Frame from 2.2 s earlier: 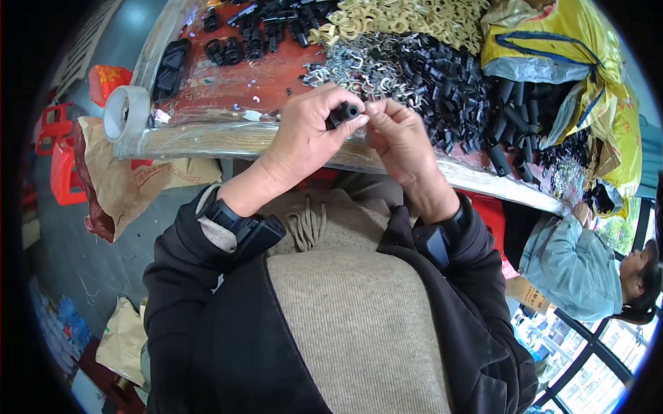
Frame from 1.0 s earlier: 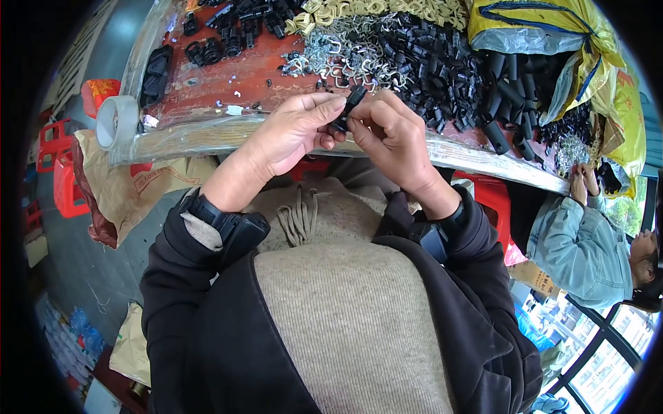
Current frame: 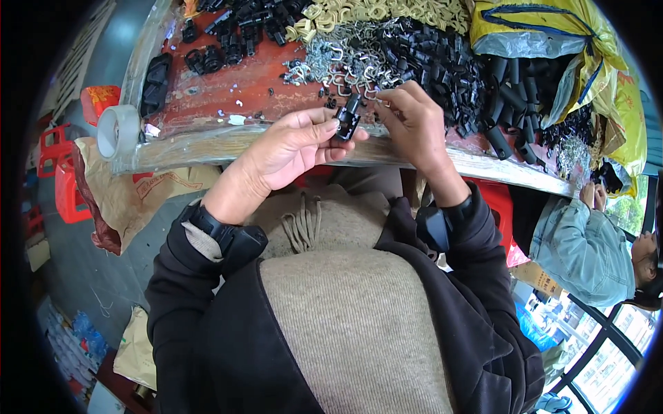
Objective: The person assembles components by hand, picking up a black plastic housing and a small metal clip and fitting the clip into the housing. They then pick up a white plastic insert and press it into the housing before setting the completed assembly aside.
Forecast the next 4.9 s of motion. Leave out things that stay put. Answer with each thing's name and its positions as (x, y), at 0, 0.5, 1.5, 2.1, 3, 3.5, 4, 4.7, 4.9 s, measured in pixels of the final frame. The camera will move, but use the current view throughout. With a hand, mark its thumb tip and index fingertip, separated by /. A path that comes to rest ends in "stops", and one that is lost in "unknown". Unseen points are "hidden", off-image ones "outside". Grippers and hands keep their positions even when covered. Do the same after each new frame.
black plastic housing: (347, 118) (340, 103) (343, 93) (354, 90) (350, 84) (343, 85) (345, 98) stops
left hand: (333, 120)/(350, 123) (325, 111)/(338, 107) (329, 100)/(337, 97) (337, 96)/(349, 94) (337, 96)/(347, 90) (332, 96)/(348, 88) (330, 107)/(347, 99) stops
right hand: (378, 110)/(381, 107) (375, 104)/(376, 97) (379, 93)/(385, 88) (377, 92)/(382, 91) (369, 101)/(374, 100) (381, 94)/(377, 102) (379, 108)/(384, 106) (370, 111)/(373, 106) (372, 114)/(377, 110)

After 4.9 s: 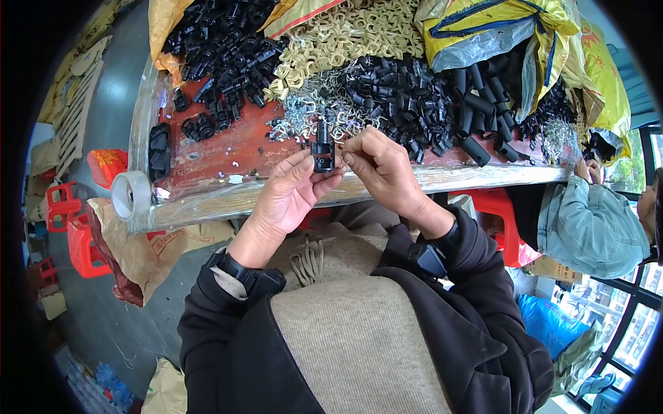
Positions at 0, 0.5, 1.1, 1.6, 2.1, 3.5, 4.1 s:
black plastic housing: (322, 148) (332, 155) (340, 161) (342, 161) (337, 160) (332, 156) (328, 147)
small metal clip: (339, 150) (338, 164) (342, 172) (344, 171) (339, 169) (335, 165) hidden
left hand: (308, 157)/(328, 150) (320, 162)/(333, 157) (328, 165)/(341, 166) (329, 165)/(342, 163) (327, 164)/(338, 164) (318, 159)/(331, 158) (318, 162)/(327, 148)
right hand: (348, 157)/(352, 152) (347, 165)/(350, 159) (352, 168)/(354, 163) (353, 169)/(354, 165) (350, 170)/(349, 166) (341, 164)/(343, 160) (336, 168)/(341, 159)

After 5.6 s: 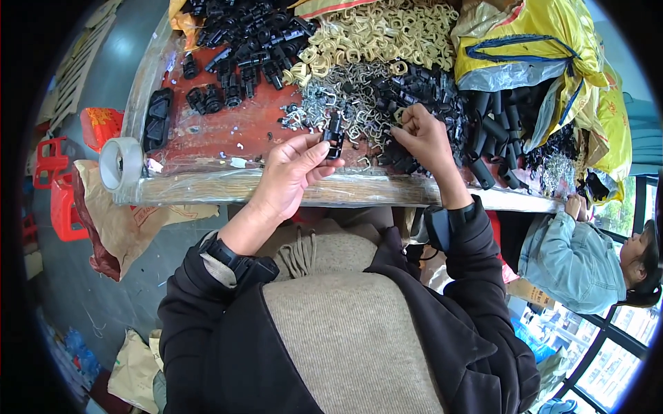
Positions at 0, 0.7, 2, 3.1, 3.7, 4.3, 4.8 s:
black plastic housing: (333, 137) (353, 154) (348, 152) (372, 165) (371, 162) (371, 180) (364, 188)
cream plastic insert: (401, 116) (369, 167) (349, 160) (369, 171) (367, 165) (364, 178) hidden
black cylindrical sleeve: (482, 173) (482, 173) (482, 173) (485, 175) (489, 161) (415, 191) (383, 195)
left hand: (322, 145)/(331, 139) (339, 161)/(347, 152) (341, 160)/(345, 153) (361, 165)/(369, 166) (363, 159)/(369, 155) (362, 176)/(369, 167) (367, 185)/(370, 176)
right hand: (397, 125)/(406, 124) (380, 156)/(382, 160) (373, 172)/(374, 172) (482, 182)/(494, 167) (494, 152)/(475, 138) (397, 210)/(400, 174) (371, 211)/(375, 181)

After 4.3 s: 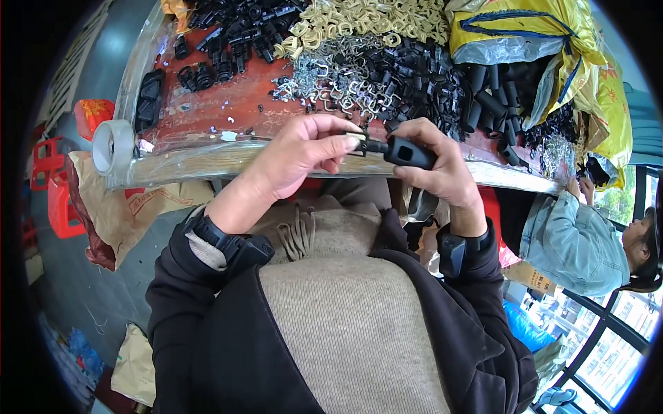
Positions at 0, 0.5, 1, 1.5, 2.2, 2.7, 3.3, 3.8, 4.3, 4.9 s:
black cylindrical sleeve: (410, 154) (378, 161) (375, 157) (402, 178) (446, 233) hidden hidden hidden hidden hidden
black plastic housing: (203, 76) (203, 76) (203, 76) (203, 76) (215, 73) (212, 88) (213, 95) (315, 111) (312, 120) (313, 120)
left hand: (354, 139)/(362, 133) (360, 150)/(363, 143) (362, 147)/(366, 132) (385, 163)/(387, 137) (216, 71)/(208, 52) (217, 87)/(213, 77) (219, 93)/(216, 85) (306, 103)/(318, 98) (328, 128)/(330, 113) (332, 128)/(330, 127)
right hand: (392, 176)/(394, 139) (365, 179)/(368, 148) (358, 171)/(370, 124) (385, 188)/(388, 139) (447, 231)/(454, 226) (376, 113)/(373, 107) (364, 98)/(370, 95) (333, 129)/(336, 126) (345, 119)/(343, 109) (338, 131)/(335, 126)

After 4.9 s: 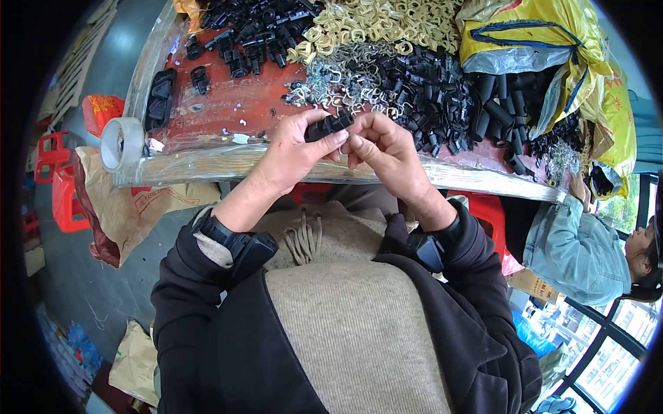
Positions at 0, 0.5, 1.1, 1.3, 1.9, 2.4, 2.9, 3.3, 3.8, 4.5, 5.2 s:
black plastic housing: (328, 126) (347, 133) (353, 148) (352, 151) (347, 127) (350, 115) (343, 115) (349, 118) (343, 119) (359, 137) (344, 128)
small metal clip: hidden hidden hidden hidden hidden (374, 116) (364, 124) (361, 130) (368, 134) (358, 149) hidden
left hand: (346, 135)/(344, 133) (340, 130)/(352, 128) (342, 144)/(356, 144) (349, 148)/(359, 149) (335, 133)/(344, 132) (337, 125)/(347, 122) (331, 125)/(344, 118) (334, 129)/(346, 122) (331, 127)/(344, 122) (346, 142)/(357, 141) (333, 138)/(342, 133)
right hand: (353, 138)/(349, 133) (363, 148)/(364, 138) (359, 161)/(361, 154) (359, 162)/(360, 155) (392, 113)/(397, 108) (387, 110)/(383, 117) (372, 124)/(370, 129) (367, 130)/(364, 125) (377, 132)/(376, 136) (368, 151)/(371, 147) (399, 83)/(402, 76)

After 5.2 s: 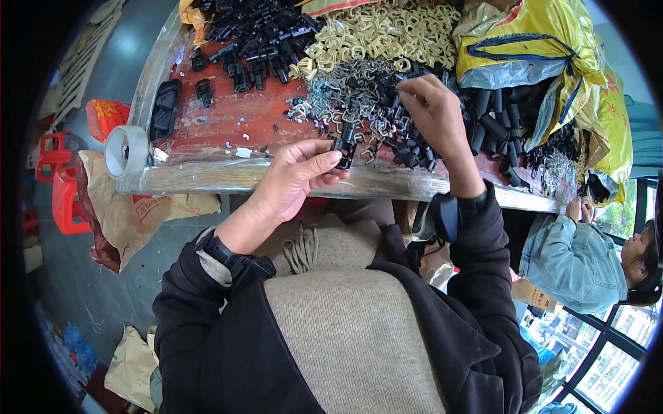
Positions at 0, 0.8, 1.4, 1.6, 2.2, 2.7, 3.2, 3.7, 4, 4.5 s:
black plastic housing: (345, 147) (347, 139) (352, 146) (350, 154) (352, 158) (353, 159) (357, 155) (359, 154) (361, 148) (371, 151)
cream plastic insert: (402, 64) (382, 134) (351, 155) (352, 155) (357, 159) (358, 158) (358, 158) (363, 161) (364, 156) (370, 153)
small black plastic cap: hidden hidden hidden hidden hidden hidden hidden hidden (421, 138) (378, 152)
left hand: (335, 154)/(342, 150) (336, 146)/(344, 142) (336, 151)/(346, 145) (337, 151)/(344, 150) (342, 154)/(348, 158) (341, 153)/(346, 157) (344, 152)/(352, 155) (352, 159)/(356, 154) (356, 156)/(360, 149) (362, 156)/(366, 148)
right hand: (398, 101)/(401, 93) (390, 116)/(386, 123) (357, 144)/(360, 144) (354, 144)/(361, 145) (353, 141)/(358, 150) (362, 139)/(354, 143) (355, 142)/(358, 137) (428, 153)/(435, 145) (423, 146)/(424, 137) (378, 162)/(376, 140)

